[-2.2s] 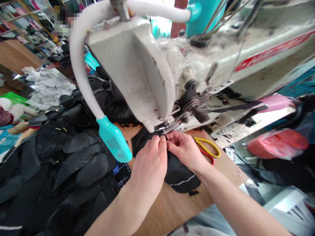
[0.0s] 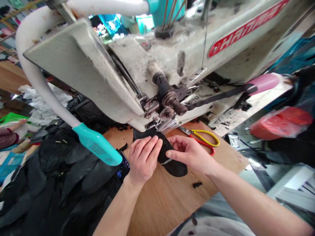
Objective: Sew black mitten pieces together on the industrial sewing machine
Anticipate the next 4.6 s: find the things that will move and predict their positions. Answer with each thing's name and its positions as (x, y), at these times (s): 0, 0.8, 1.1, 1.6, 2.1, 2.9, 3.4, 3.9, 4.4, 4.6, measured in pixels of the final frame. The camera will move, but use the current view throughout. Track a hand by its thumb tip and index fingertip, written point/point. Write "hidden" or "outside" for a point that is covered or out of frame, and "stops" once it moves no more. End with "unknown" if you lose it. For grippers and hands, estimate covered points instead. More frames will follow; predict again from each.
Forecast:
black mitten piece with reflective stripe: (162, 149) (158, 149) (154, 147) (154, 146) (152, 143) (153, 143) (151, 143) (148, 142) stops
left hand: (157, 149)/(164, 141) (155, 145)/(161, 137) (154, 141)/(157, 134) (147, 140)/(151, 132) (147, 140)/(151, 133) (144, 147)/(150, 136) (158, 148)/(160, 136) (161, 150)/(159, 135) (162, 158)/(162, 139) (162, 159)/(161, 139)
right hand: (166, 157)/(164, 148) (161, 150)/(163, 147) (157, 144)/(159, 142) (155, 141)/(158, 140) (154, 138)/(159, 140) (156, 145)/(159, 142) (157, 145)/(157, 143) (158, 145)/(161, 146) stops

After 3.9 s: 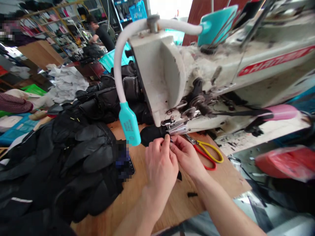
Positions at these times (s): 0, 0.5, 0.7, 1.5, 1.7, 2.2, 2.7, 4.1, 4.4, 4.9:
black mitten piece with reflective stripe: (157, 138) (158, 138) (157, 140) (158, 138) (160, 140) (155, 138) (153, 135) (155, 134) (161, 135) (159, 131)
left hand: (167, 150)/(169, 135) (166, 157)/(171, 139) (167, 158)/(170, 139) (166, 154)/(169, 140) (166, 150)/(171, 140) (161, 157)/(165, 140) (166, 150)/(169, 133) (165, 146)/(169, 135) (162, 140)/(164, 133) (164, 145)/(168, 136)

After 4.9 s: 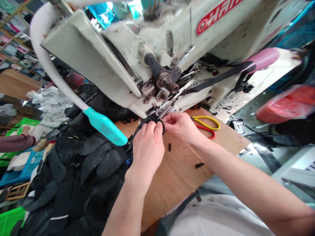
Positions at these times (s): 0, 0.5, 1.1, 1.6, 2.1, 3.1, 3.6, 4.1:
black mitten piece with reflective stripe: (150, 121) (158, 127) (162, 138) (160, 138) (161, 140) (161, 135) (161, 133) (161, 132)
left hand: (158, 133)/(160, 123) (154, 126)/(155, 121) (156, 127)/(157, 122) (154, 126)/(155, 121) (156, 128)/(157, 121) (161, 130)/(162, 124) (155, 130)/(159, 126) (155, 133)/(162, 127)
right hand: (164, 127)/(162, 127) (152, 131)/(160, 123) (170, 142)/(163, 136) (161, 132)/(166, 136) (159, 132)/(168, 132) (168, 130)/(165, 131) (164, 130)/(161, 125) (165, 132)/(165, 133)

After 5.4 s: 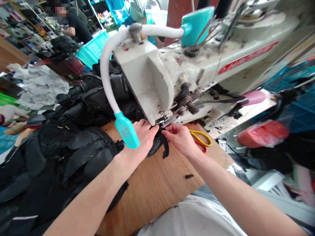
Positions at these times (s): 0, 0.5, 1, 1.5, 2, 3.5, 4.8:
black mitten piece with reflective stripe: (157, 139) (158, 139) (158, 131) (152, 134) (154, 133) (153, 136) (160, 139)
left hand: (152, 130)/(157, 127) (153, 130)/(158, 127) (153, 137)/(158, 130) (163, 141)/(163, 130) (165, 147)/(164, 132) (152, 143)/(155, 131) (161, 146)/(167, 135)
right hand: (161, 133)/(164, 134) (160, 131)/(165, 134) (162, 136)/(164, 135) (165, 140)/(165, 138) (162, 134)/(164, 134) (159, 139)/(157, 138) (166, 141)/(165, 137)

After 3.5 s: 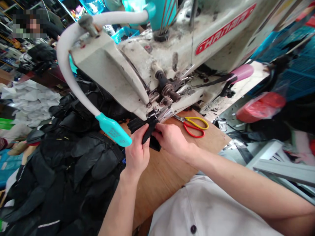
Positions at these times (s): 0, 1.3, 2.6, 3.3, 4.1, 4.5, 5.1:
black mitten piece with reflective stripe: (148, 130) (155, 132) (154, 129) (153, 129) (152, 126) (157, 131) (155, 131)
left hand: (147, 137)/(148, 125) (157, 137)/(161, 126) (153, 131)/(159, 127) (155, 129)/(159, 124) (148, 130)/(154, 119) (149, 128)/(155, 122) (150, 128)/(154, 123)
right hand: (154, 132)/(153, 132) (162, 132)/(160, 129) (163, 134)/(162, 128) (163, 131)/(161, 129) (155, 128)/(159, 125) (163, 129)/(162, 127) (162, 130)/(160, 128)

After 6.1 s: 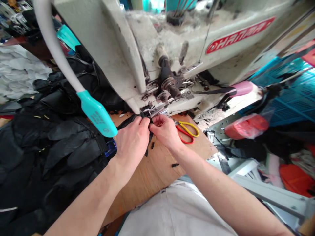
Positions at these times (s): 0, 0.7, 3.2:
black mitten piece with reflective stripe: (145, 126) (139, 123) (134, 116)
left hand: (144, 127)/(147, 123) (149, 125)/(152, 118) (119, 119)/(114, 115)
right hand: (151, 127)/(151, 125) (151, 125)/(150, 124) (188, 136)/(185, 129)

